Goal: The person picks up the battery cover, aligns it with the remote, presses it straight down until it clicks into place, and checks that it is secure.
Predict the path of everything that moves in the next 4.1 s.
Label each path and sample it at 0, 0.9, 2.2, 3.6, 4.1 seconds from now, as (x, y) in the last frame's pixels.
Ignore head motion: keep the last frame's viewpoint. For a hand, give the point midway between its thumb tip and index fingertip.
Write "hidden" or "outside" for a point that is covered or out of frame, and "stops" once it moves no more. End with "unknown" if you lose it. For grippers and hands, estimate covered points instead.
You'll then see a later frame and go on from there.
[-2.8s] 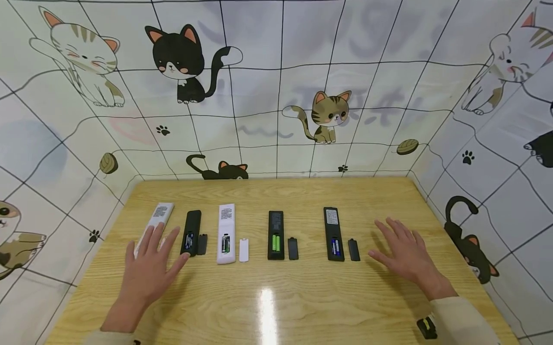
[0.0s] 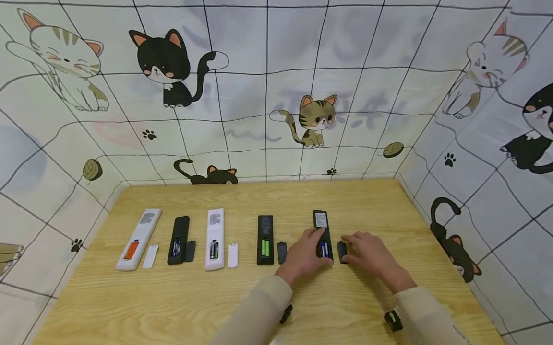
black battery cover: (342, 252) (342, 251) (342, 251) (317, 249) (315, 249)
left hand: (332, 244) (329, 225) (319, 230) stops
right hand: (346, 249) (345, 250) (343, 249) (320, 250) (318, 252)

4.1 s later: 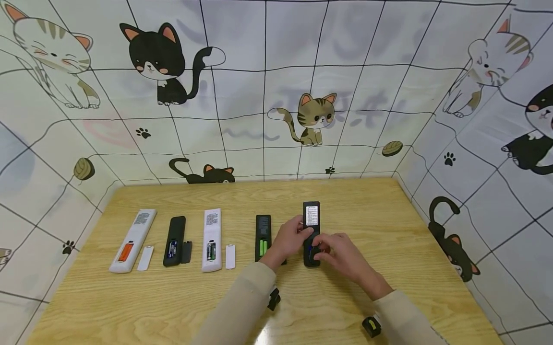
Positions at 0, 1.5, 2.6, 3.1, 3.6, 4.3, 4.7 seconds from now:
right hand: (317, 253) (317, 251) (318, 247) (321, 237) (319, 240) stops

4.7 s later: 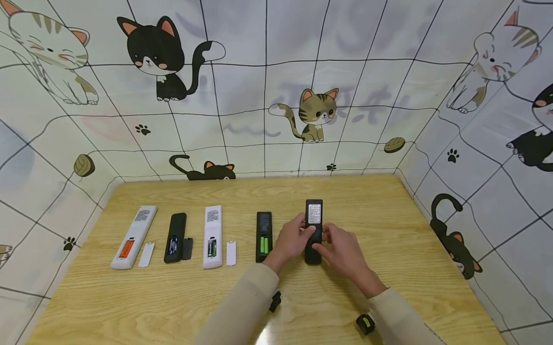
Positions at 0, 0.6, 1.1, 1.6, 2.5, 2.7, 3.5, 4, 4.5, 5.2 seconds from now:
black remote with white label: (314, 232) (315, 232) (314, 231) (313, 232) (318, 234) (321, 234) (333, 237) stops
black battery cover: (313, 248) (313, 248) (313, 248) (313, 249) (321, 251) (323, 252) hidden hidden hidden hidden
left hand: (317, 226) (318, 225) (317, 224) (317, 224) (320, 223) (320, 222) (328, 228) (318, 228) (295, 224) (259, 218)
right hand: (321, 239) (322, 239) (323, 237) (324, 239) (327, 240) (329, 239) (338, 242) (339, 244) (339, 243) (331, 239)

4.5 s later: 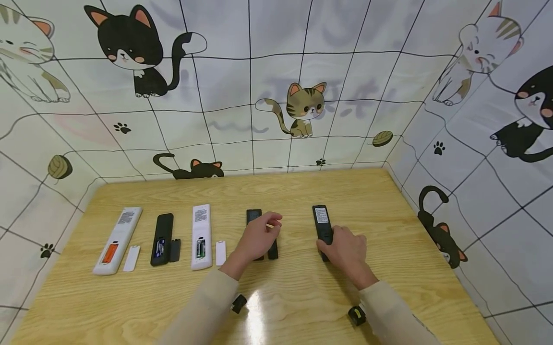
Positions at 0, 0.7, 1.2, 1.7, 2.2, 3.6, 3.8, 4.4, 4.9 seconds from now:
black remote with green batteries: (252, 219) (252, 219) (252, 219) (248, 238) (250, 238) (245, 232) (246, 229) (249, 233) (254, 235)
black battery cover: (273, 251) (273, 251) (273, 251) (273, 251) (273, 251) (270, 251) (271, 251) (276, 248) (264, 244)
left hand: (285, 222) (249, 217) (254, 222) (257, 222) (258, 224) (256, 217) (256, 214) (257, 216) (264, 217)
right hand: (330, 238) (321, 235) (302, 243) (285, 246) (278, 245) (275, 246) (276, 246) (281, 240) (270, 238)

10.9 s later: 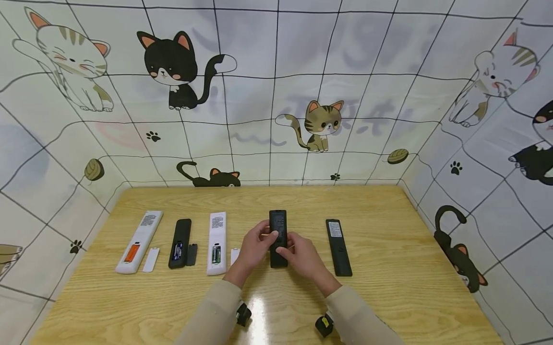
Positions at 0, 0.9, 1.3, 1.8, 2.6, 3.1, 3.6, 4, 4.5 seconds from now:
black remote with green batteries: (278, 239) (284, 238) (292, 241) (304, 244) (311, 248) stops
black battery cover: (278, 254) (285, 253) (293, 258) (305, 261) (314, 262) (313, 263) (313, 263) (313, 263) hidden
left hand: (280, 226) (286, 225) (292, 230) (303, 232) (312, 236) (310, 234) (307, 236) (286, 233) (235, 228)
right hand: (283, 245) (288, 243) (304, 242) (332, 236) (348, 239) (347, 241) (342, 243) (332, 247) (304, 250)

